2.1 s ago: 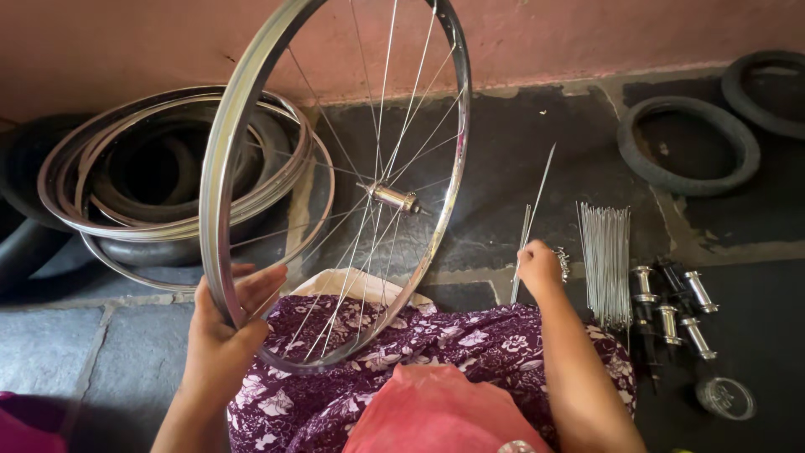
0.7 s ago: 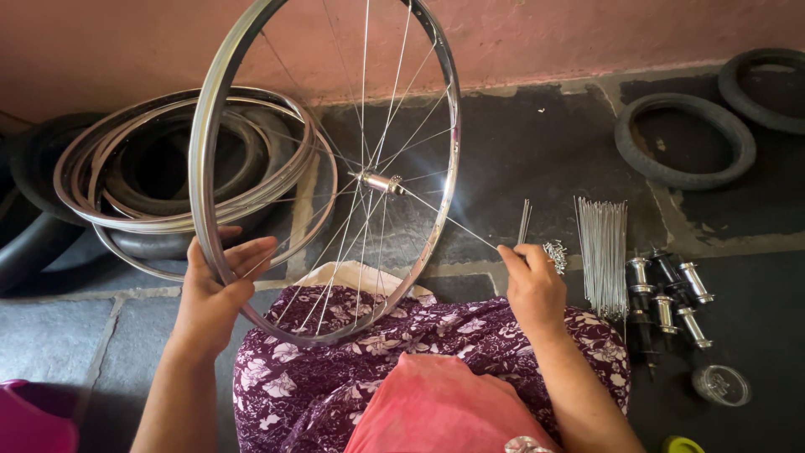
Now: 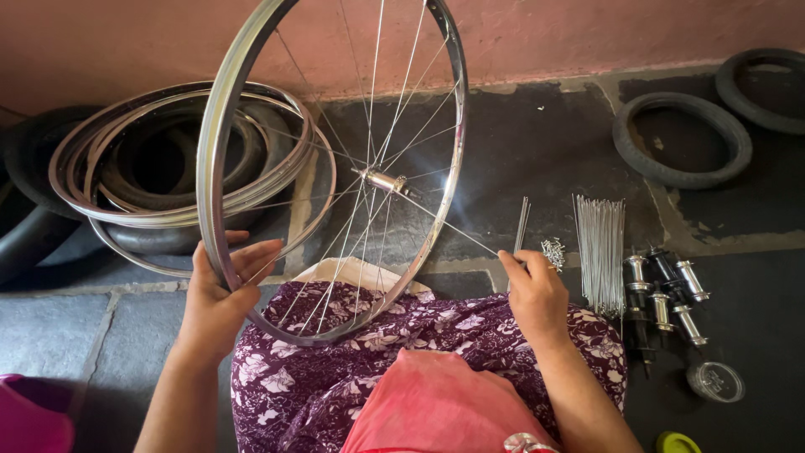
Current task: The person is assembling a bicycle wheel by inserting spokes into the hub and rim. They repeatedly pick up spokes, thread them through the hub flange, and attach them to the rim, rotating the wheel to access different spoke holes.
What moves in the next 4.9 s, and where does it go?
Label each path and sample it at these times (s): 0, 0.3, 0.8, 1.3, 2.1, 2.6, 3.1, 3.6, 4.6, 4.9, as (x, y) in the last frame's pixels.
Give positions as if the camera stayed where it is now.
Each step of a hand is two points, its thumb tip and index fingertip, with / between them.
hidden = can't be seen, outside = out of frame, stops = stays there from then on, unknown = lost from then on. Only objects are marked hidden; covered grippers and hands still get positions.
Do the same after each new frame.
partly laced bicycle wheel: (340, 161) (342, 162) (346, 164) (350, 166) (382, 174) (376, 183) (383, 183) (383, 183) (369, 181) (371, 179)
thin steel spoke: (453, 225) (454, 227) (459, 225) (454, 216) (384, 173) (364, 181) (338, 181) (340, 158) (336, 151) (349, 145)
left hand: (253, 292)/(238, 233) (254, 295)/(241, 235) (257, 300)/(244, 239) (263, 303)/(250, 241) (331, 326)/(318, 264) (341, 161)/(347, 157) (310, 160)/(321, 148) (300, 125)/(300, 128) (326, 109)/(282, 123) (338, 99)/(322, 94)
right hand: (513, 269)/(502, 253) (514, 272)/(503, 254) (519, 274)/(507, 256) (511, 256)/(501, 242) (426, 200)/(436, 186) (429, 208)/(438, 192) (425, 214)/(436, 197) (421, 212)/(436, 193) (406, 212)/(423, 190) (407, 210)/(424, 189)

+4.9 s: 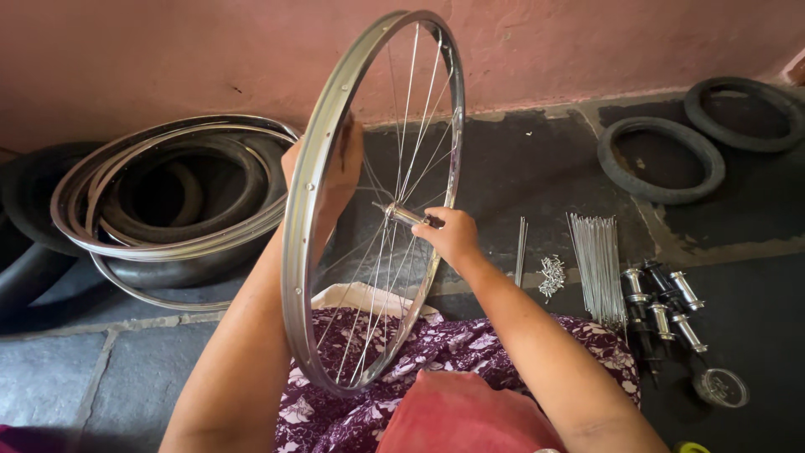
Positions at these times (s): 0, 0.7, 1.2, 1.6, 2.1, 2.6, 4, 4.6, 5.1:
partly laced bicycle wheel: (376, 201) (371, 203) (364, 203) (348, 207) (388, 200) (429, 171) (450, 201) (460, 197) (456, 198)
small metal spoke nipple: hidden hidden hidden hidden hidden hidden hidden (479, 367) (564, 295)
left hand: (359, 126)/(343, 122) (327, 147)/(342, 134) (303, 337)/(297, 276) (328, 350)/(330, 315) (324, 283)/(327, 261) (371, 222)/(381, 196) (527, 266)/(514, 244) (514, 263)/(524, 261) (498, 248)/(503, 249)
right hand: (413, 230)/(427, 209) (410, 227)/(403, 205) (422, 223)/(415, 218) (422, 228)/(413, 220) (492, 235)/(489, 216) (541, 256)/(543, 256) (480, 370)/(482, 361) (486, 373)/(485, 363) (566, 306)/(569, 295)

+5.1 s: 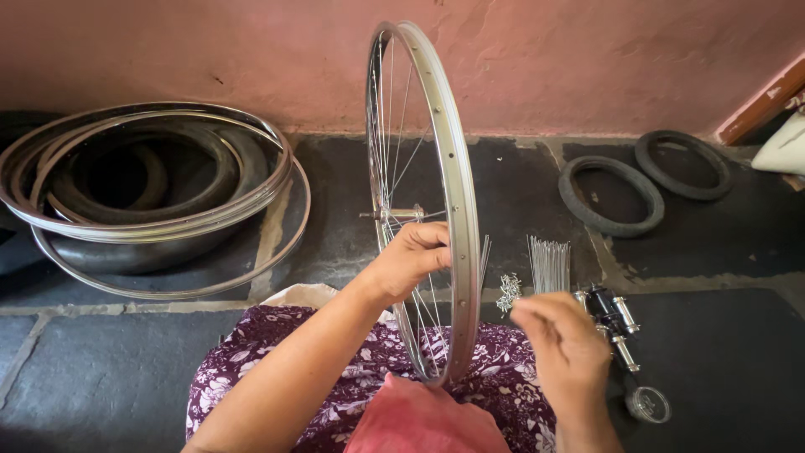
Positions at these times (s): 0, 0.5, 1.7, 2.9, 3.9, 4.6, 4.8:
small metal spoke nipple: (513, 303) (464, 254) (453, 266) (459, 279) (452, 281) stops
left hand: (457, 257)/(462, 259) (457, 255)/(465, 253) (451, 267)/(462, 259) (456, 268)/(474, 268) (449, 274)/(464, 276) (441, 275)/(455, 280) (440, 280)/(443, 274)
right hand: (515, 314)/(517, 303) (475, 265)/(469, 252) (464, 292)/(458, 269) (437, 356)/(479, 325) (432, 359)/(471, 326) stops

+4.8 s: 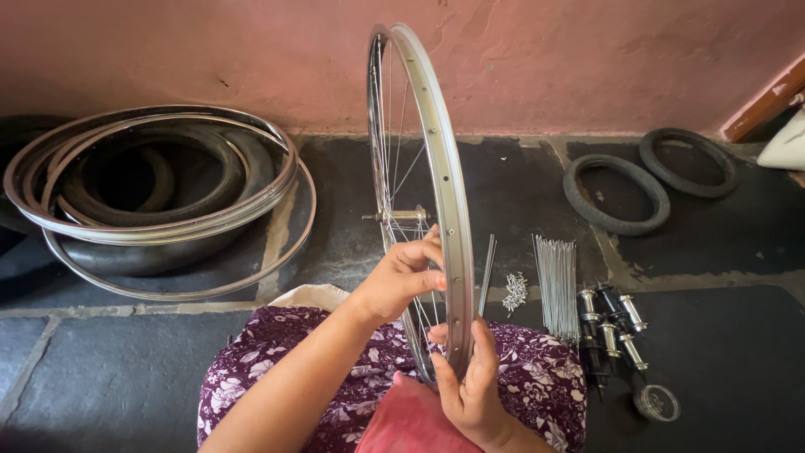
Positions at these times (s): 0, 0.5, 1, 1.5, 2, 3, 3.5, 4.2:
partly laced bicycle wheel: (420, 206) (419, 206) (361, 186) (349, 191) (339, 197) (334, 184) stops
thin steel spoke: hidden hidden hidden hidden (484, 279) (462, 240) (438, 233) (434, 231)
left hand: (448, 278)/(451, 273) (452, 267)/(470, 271) (360, 253)/(316, 195) (317, 289)/(279, 240) (289, 320)/(248, 272) (248, 266)/(216, 210) (234, 266)/(205, 212) (233, 270)/(205, 216)
right hand: (436, 359)/(474, 324) (432, 361)/(472, 320) (321, 355)/(317, 322) (403, 324)/(394, 323) (484, 296)/(486, 296) (512, 285)/(503, 270) (502, 271)/(489, 254) (491, 262)/(480, 249)

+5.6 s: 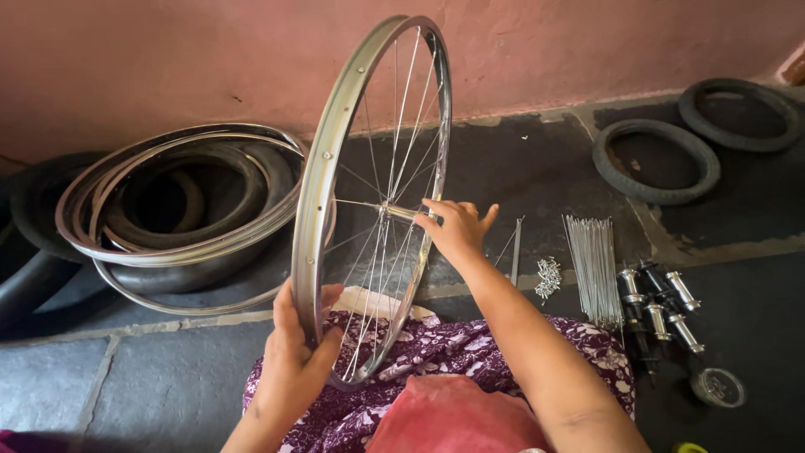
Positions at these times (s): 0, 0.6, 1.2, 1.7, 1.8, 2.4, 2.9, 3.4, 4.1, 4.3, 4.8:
partly laced bicycle wheel: (375, 201) (359, 213) (376, 211) (377, 212) (378, 211) (385, 206) (384, 199) (384, 195) (380, 178) (377, 165) (379, 170)
thin steel spoke: (371, 205) (359, 213) (348, 206) (362, 184) (367, 177) hidden hidden hidden hidden hidden hidden
left hand: (335, 330)/(299, 273) (343, 207)/(350, 205) (281, 183)/(284, 185) (375, 132)/(324, 138) (372, 127)/(342, 125) (333, 167)/(350, 150) (360, 312)/(333, 253) (354, 331)/(365, 301) (315, 249)/(338, 202) (300, 221)/(325, 175) (328, 239)/(348, 202)
right hand: (416, 219)/(426, 203) (412, 226)/(421, 212) (413, 229)/(423, 215) (404, 230)/(417, 217) (406, 230)/(418, 215) (407, 221)/(417, 203) (408, 226)/(399, 219) (396, 248)/(390, 229) (537, 272)/(541, 272) (532, 257)/(535, 262) (523, 246)/(516, 244)

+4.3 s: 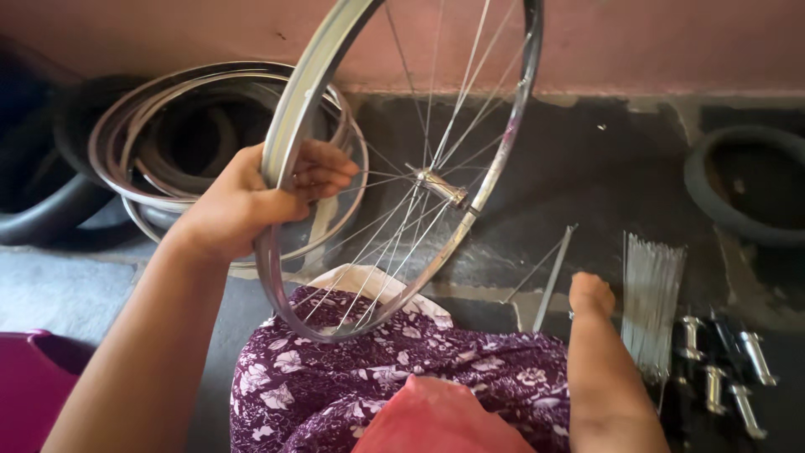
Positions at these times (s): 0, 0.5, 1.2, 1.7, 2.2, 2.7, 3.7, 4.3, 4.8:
partly laced bicycle wheel: (402, 157) (401, 167) (479, 224) (485, 214) (483, 217) (483, 231) (478, 229) (484, 222) (486, 215)
small metal spoke nipple: hidden hidden (469, 407) (480, 399) (533, 393) (532, 299) (519, 306) (521, 299) (522, 295)
left hand: (298, 213)/(338, 160) (326, 242)/(357, 200) (495, 321)/(532, 299) (549, 276)/(558, 279) (514, 270)/(523, 270) (526, 275)/(529, 277) (516, 283)/(540, 267) (522, 283)/(547, 288) (514, 289)/(537, 290)
right hand: (575, 271)/(578, 277) (568, 263)/(561, 258) (475, 413)/(478, 403) (483, 408)/(487, 397) (534, 396)/(538, 387) (545, 311)/(542, 300) (533, 329)/(522, 314) (522, 359)/(569, 335) (484, 393)/(549, 361)

